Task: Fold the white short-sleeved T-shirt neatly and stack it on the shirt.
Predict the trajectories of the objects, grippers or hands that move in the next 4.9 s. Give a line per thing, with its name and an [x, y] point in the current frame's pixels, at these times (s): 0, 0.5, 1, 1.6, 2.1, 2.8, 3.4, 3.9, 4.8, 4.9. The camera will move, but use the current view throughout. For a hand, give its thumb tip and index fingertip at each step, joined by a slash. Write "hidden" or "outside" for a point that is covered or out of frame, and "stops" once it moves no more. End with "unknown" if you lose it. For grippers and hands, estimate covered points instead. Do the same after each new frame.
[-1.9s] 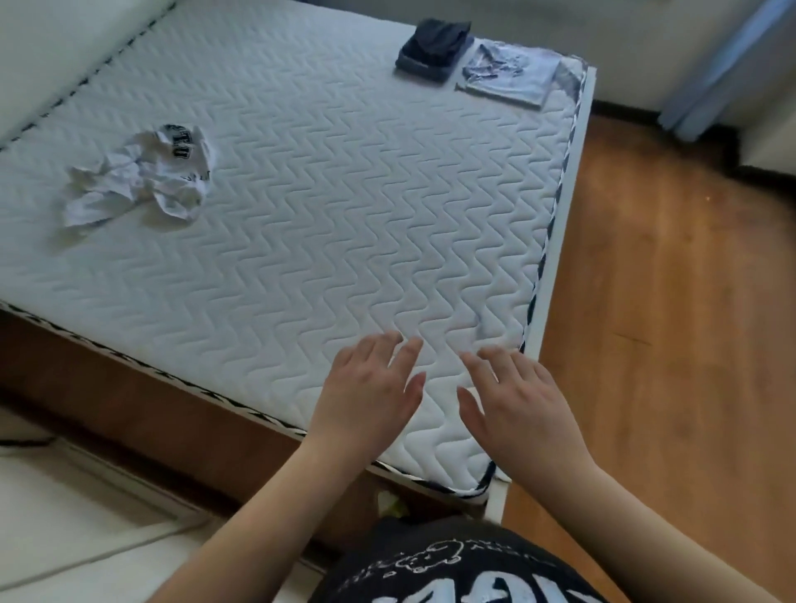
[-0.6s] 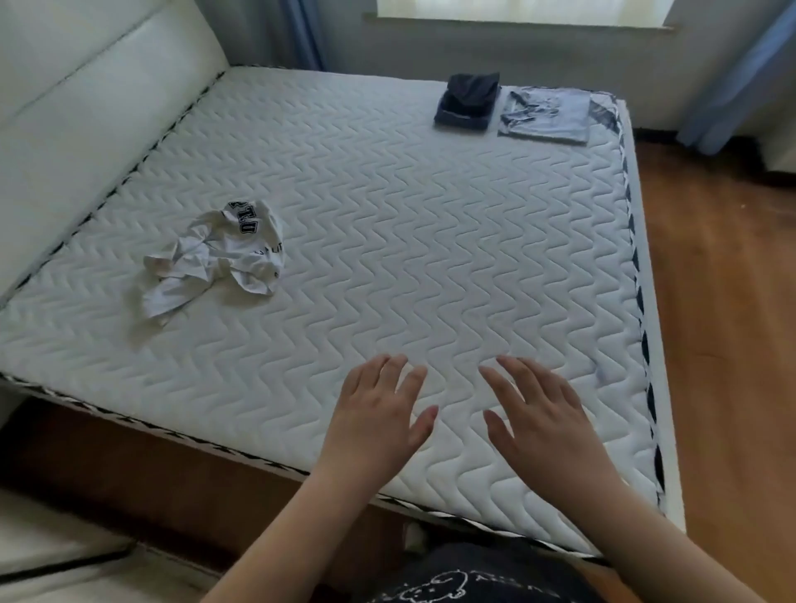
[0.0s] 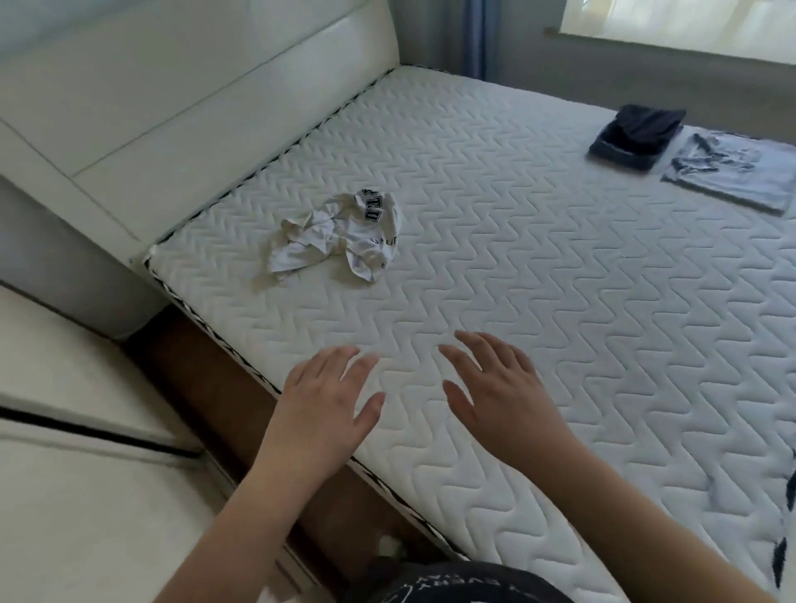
white short-sleeved T-shirt: [343, 231] [343, 231] [343, 231] [343, 231] [343, 231] [343, 231] [340, 233] [324, 240] [340, 269] [342, 273]
left hand: [378, 392]/[367, 365] [268, 282]/[270, 267] [278, 253]/[285, 234] [230, 242]/[237, 224] [226, 228]/[237, 214] [272, 254]/[280, 243] [284, 263]/[285, 270] [266, 263]/[270, 267] [237, 280]/[243, 283] [246, 285]/[251, 289]
right hand: [447, 381]/[446, 345] [325, 299]/[332, 278] [309, 256]/[323, 234] [277, 243]/[286, 222] [258, 224]/[269, 209] [302, 251]/[303, 245] [306, 233]/[304, 231] [322, 254]/[320, 254] [395, 319]/[397, 318] [394, 323]/[395, 321]

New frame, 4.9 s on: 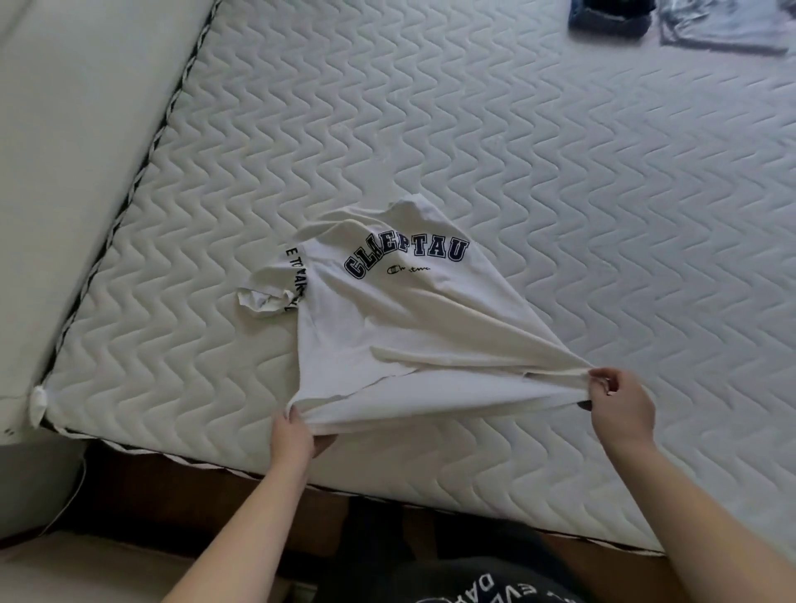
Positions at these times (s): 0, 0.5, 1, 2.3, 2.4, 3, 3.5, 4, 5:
white short-sleeved T-shirt: [417, 318] [420, 329] [388, 314] [381, 294] [378, 289] [410, 296] [425, 304] [467, 281] [510, 184]
left hand: [299, 409]/[302, 406] [313, 410]/[310, 414] [311, 319]/[321, 308] [404, 308]/[435, 333] [391, 290]/[425, 315] [368, 285]/[366, 265] [364, 288]/[369, 293] [380, 193]/[398, 192] [227, 49]/[216, 58]
right hand: [598, 381]/[590, 376] [614, 387]/[611, 375] [510, 364]/[499, 352] [440, 290]/[420, 291] [438, 293]/[416, 295] [523, 258]/[499, 289] [587, 281]/[561, 293] [731, 157]/[676, 184] outside

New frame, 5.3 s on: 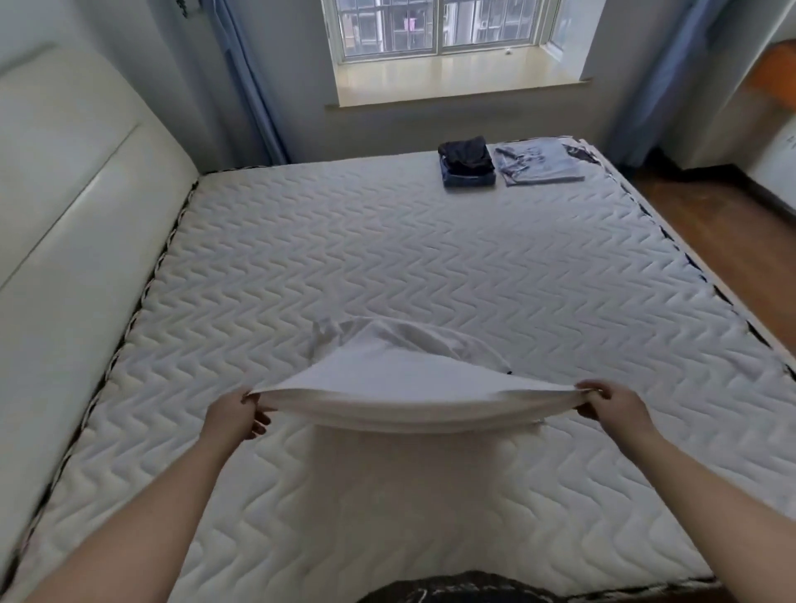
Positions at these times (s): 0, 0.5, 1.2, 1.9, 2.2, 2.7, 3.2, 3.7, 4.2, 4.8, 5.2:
white short-sleeved T-shirt: [410, 375] [416, 435] [411, 384] [408, 98] [422, 201] [437, 349] [444, 392] [451, 431] [450, 436] [453, 429] [445, 426]
left hand: [252, 400]/[265, 405] [263, 542]/[272, 532] [300, 393]/[305, 398] [219, 24]/[224, 24] [282, 208]/[287, 209] [323, 429]/[323, 432] [328, 534]/[325, 539] outside [344, 584]/[341, 585] [351, 465]/[348, 459] [327, 394]/[310, 391]
right hand: [590, 398]/[575, 392] [604, 542]/[607, 533] [542, 379]/[535, 381] outside [565, 184]/[564, 183] [575, 423]/[575, 422] [596, 509]/[602, 515] [623, 567]/[632, 577] [590, 542]/[598, 533] [429, 443]/[434, 422] [381, 401]/[382, 381]

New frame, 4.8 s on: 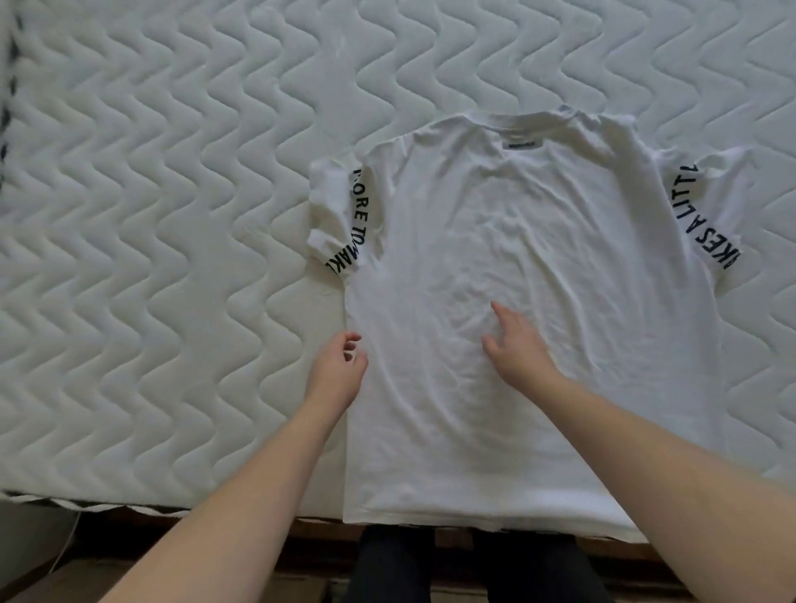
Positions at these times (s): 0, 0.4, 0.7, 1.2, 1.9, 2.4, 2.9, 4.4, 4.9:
white short-sleeved T-shirt: [529, 317] [516, 309] [509, 290] [494, 268] [491, 260] [499, 278] [501, 279] [504, 291] [504, 291]
left hand: [361, 351]/[358, 339] [327, 236]/[301, 227] [321, 237]/[315, 240] [312, 249]/[293, 238] [302, 234]/[291, 233] [326, 273]/[320, 275] [333, 269]/[331, 279] [358, 247]/[358, 231] [431, 235]/[430, 219]
right hand: [486, 334]/[497, 300] [413, 258]/[416, 223] [389, 217]/[392, 182] [390, 190]/[400, 153] [395, 194]/[402, 158] [396, 193]/[402, 157] [395, 193]/[401, 156] [396, 194]/[401, 158] [455, 171]/[455, 136]

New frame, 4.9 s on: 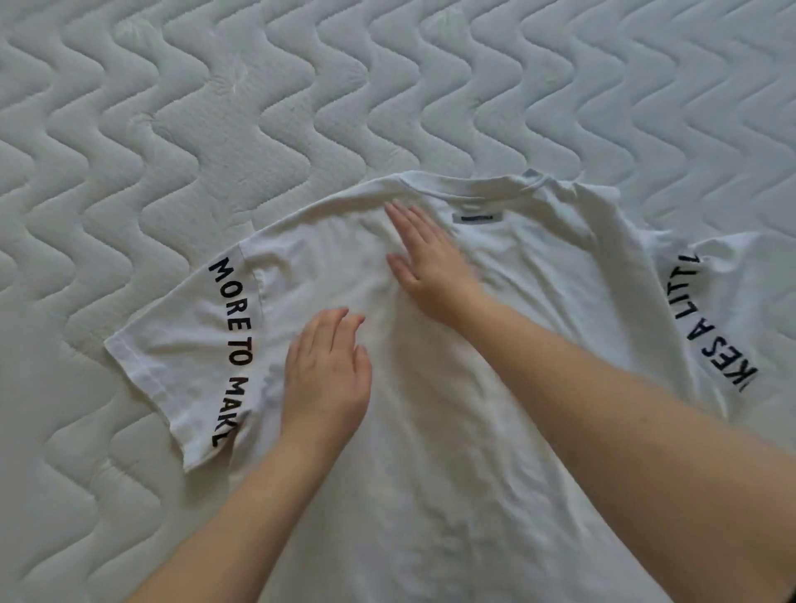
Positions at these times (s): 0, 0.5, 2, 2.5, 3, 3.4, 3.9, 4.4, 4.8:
white short-sleeved T-shirt: [460, 416] [472, 399] [480, 377] [469, 374] [467, 374] [468, 377] [467, 387] [466, 388] [476, 387]
left hand: [353, 349]/[353, 320] [598, 265]/[593, 219] [584, 268]/[574, 222] [580, 260]/[561, 217] [577, 263]/[561, 218] [583, 273]/[584, 228] [583, 273]/[587, 227] stops
right hand: [388, 253]/[388, 205] [699, 244]/[702, 224] [608, 201]/[614, 193] [540, 168]/[533, 166] [524, 188]/[527, 176] [631, 199]/[633, 194] [697, 265]/[712, 252] [787, 340]/outside outside

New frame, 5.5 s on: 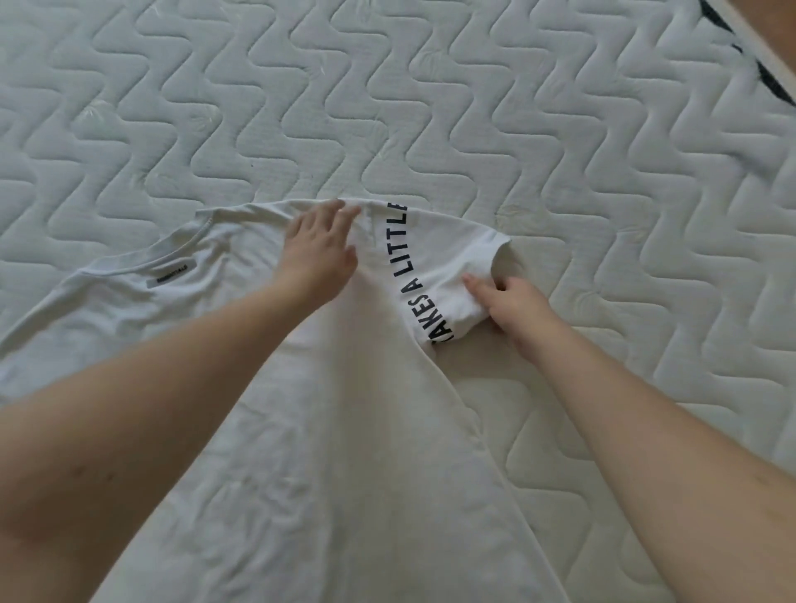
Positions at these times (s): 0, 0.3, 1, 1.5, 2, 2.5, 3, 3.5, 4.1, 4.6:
white short-sleeved T-shirt: [286, 423] [319, 424] [294, 428] [279, 436] [201, 456] [193, 453] [211, 448] [190, 452] [204, 502] [194, 529]
left hand: [351, 244]/[351, 202] [424, 233]/[434, 203] [436, 214]/[446, 215] [398, 212]/[410, 200] [190, 316]/[194, 308] [222, 273]/[210, 285] [291, 228]/[277, 218] [272, 297]/[273, 307] [394, 461]/[388, 450] [427, 565]/[431, 538]
right hand: [457, 279]/[471, 287] [450, 316]/[461, 306] [445, 322]/[450, 321] [432, 312]/[426, 337] [279, 429]/[268, 385] [269, 430]/[263, 375] [318, 433]/[329, 358] [386, 497]/[390, 420] outside outside

